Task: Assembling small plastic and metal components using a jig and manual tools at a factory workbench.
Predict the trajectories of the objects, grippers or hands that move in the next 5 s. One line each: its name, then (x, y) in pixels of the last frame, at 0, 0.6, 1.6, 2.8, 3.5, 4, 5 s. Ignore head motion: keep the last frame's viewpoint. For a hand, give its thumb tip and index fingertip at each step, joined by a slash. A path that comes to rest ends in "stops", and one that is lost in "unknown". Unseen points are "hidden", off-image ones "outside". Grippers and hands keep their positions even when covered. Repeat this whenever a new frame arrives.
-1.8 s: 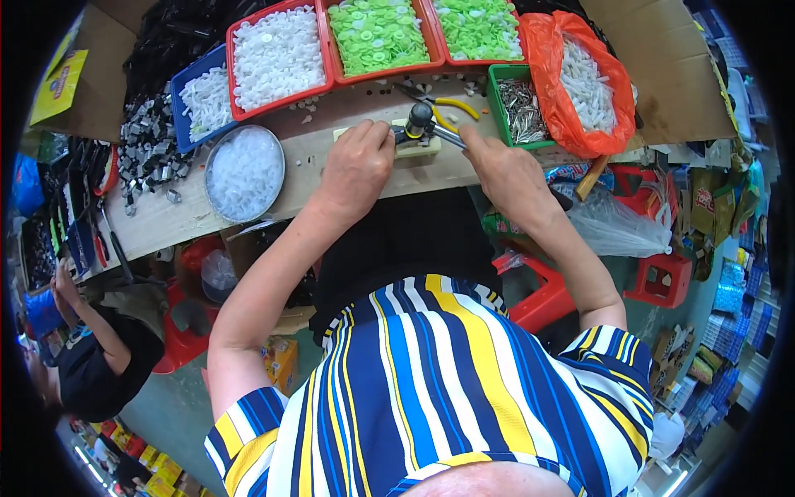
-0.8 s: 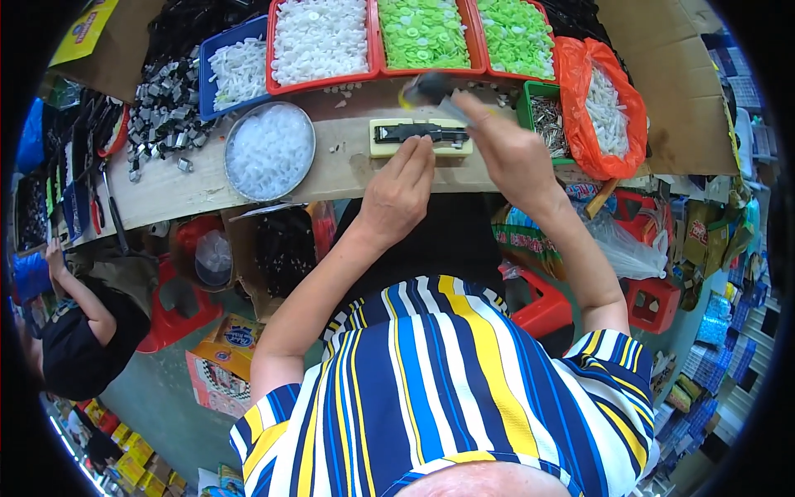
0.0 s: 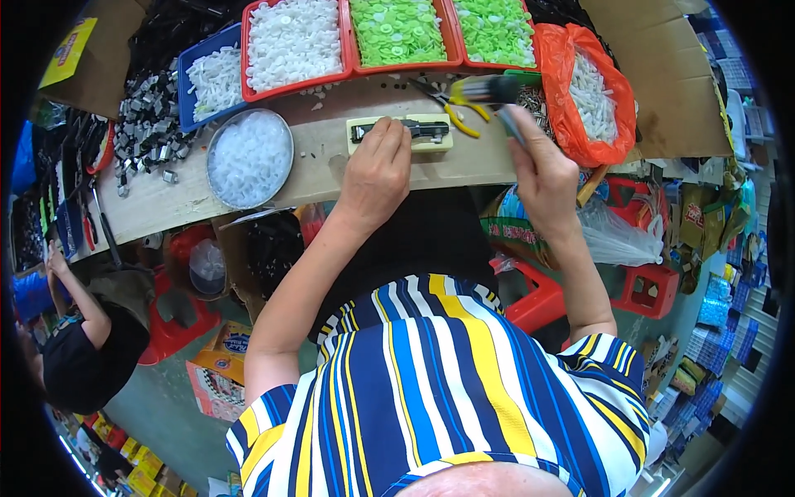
small hammer with black handle: (513, 128) (532, 56) (540, 69) stops
yellow-handled pliers: (448, 104) (448, 104) (450, 104) (510, 111) (465, 132) (466, 154) (459, 116)
long black plastic housing: (404, 130) (402, 131) (361, 101) (376, 112) (399, 131) (407, 186) hidden
left hand: (401, 150)/(406, 130) (402, 151)/(405, 128) (372, 72)/(370, 75) (408, 104)/(388, 121) (425, 133)/(410, 145) (404, 143)/(415, 190) (189, 19)/(165, 15)
right hand: (504, 146)/(498, 109) (534, 60)/(532, 43) (471, 125)/(473, 116) (498, 146)/(477, 134) (477, 153)/(480, 147) (481, 177)/(481, 169) (479, 141)/(474, 121)

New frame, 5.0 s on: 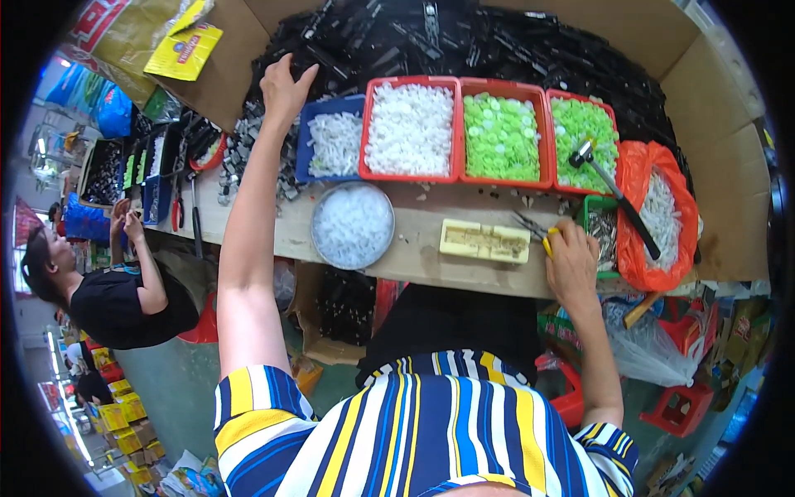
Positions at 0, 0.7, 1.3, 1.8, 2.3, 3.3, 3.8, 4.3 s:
yellow-handled pliers: (540, 232) (538, 243) (541, 244) (539, 244) (538, 254) (531, 223) stops
long black plastic housing: hidden hidden hidden hidden hidden (476, 140) (487, 166) (497, 164)
left hand: (317, 68)/(294, 54) (323, 35)/(317, 48) (443, 8)/(425, 7) (280, 40)/(275, 47) (273, 41)/(277, 56) (363, 49)/(350, 38) (361, 194)/(355, 176) (295, 218)/(292, 209)
right hand: (553, 256)/(552, 237) (551, 265)/(550, 247) (553, 265)/(552, 246) (555, 267)/(553, 247) (553, 275)/(551, 253) (543, 256)/(548, 227) (501, 189)/(500, 179) (512, 172)/(504, 163)

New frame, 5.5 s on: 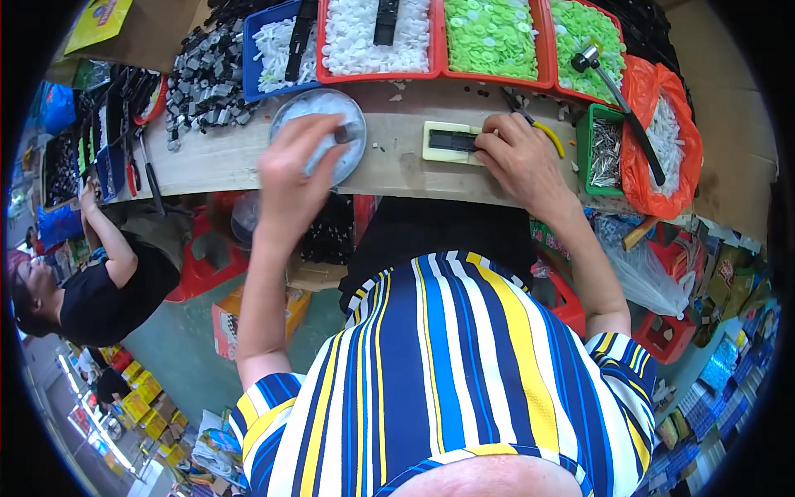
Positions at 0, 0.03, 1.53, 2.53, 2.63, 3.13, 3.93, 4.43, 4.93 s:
small silver and black clip: (345, 132) (369, 130) (442, 139) stops
small white plastic gear: hidden hidden (371, 68) (457, 102) (474, 114) (476, 119) (470, 144) (452, 140) (454, 141)
thin metal pin: hidden hidden hidden (497, 119) (484, 115) (479, 120) (473, 143) (455, 140) (456, 141)
left hand: (336, 146)/(338, 117) (354, 144)/(357, 116) (367, 75)/(365, 63) (446, 97)/(450, 95) (460, 108)/(465, 106) (467, 113)/(470, 113) (472, 161)/(469, 133) (449, 169)/(453, 148) (450, 167)/(456, 148)
right hand: (482, 157)/(486, 145) (482, 157)/(485, 145) (604, 159)/(606, 156) (507, 132)/(512, 122) (490, 130)/(497, 119) (483, 137)/(488, 124) (478, 147)/(483, 138) (465, 144)/(470, 135) (465, 144)/(470, 135)

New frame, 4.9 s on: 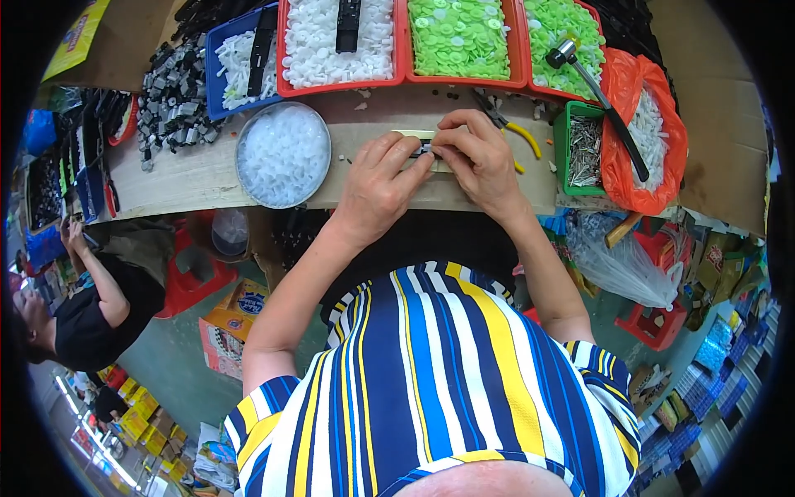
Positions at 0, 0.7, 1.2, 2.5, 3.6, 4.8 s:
long black plastic housing: (427, 149) (459, 152) (459, 152) (459, 152) (459, 152) (434, 149)
small green plastic gear: hidden hidden hidden (475, 100) (467, 117) (430, 149)
thin metal pin: hidden hidden (581, 147) (478, 103) (470, 119) (435, 149)
left hand: (423, 175)/(428, 156) (428, 150)/(427, 139) (448, 55)/(448, 46) (465, 105)/(469, 91) (456, 131)/(467, 116) (422, 173)/(425, 159)
right hand: (437, 151)/(441, 142) (584, 157)/(588, 151) (587, 152)/(590, 144) (484, 113)/(485, 102) (471, 123)/(472, 104) (447, 157)/(449, 152)

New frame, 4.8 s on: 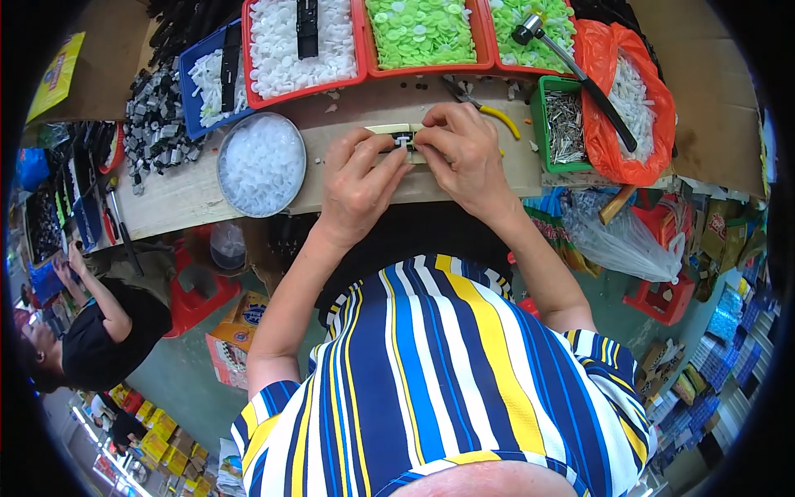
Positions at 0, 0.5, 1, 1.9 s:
left hand: (399, 167)/(400, 152) (403, 174)/(409, 158) (407, 169)/(411, 153) (494, 14)/(499, 8)
right hand: (422, 148)/(423, 143) (423, 150)/(420, 145) (433, 145)/(433, 135) (562, 131)/(564, 126)

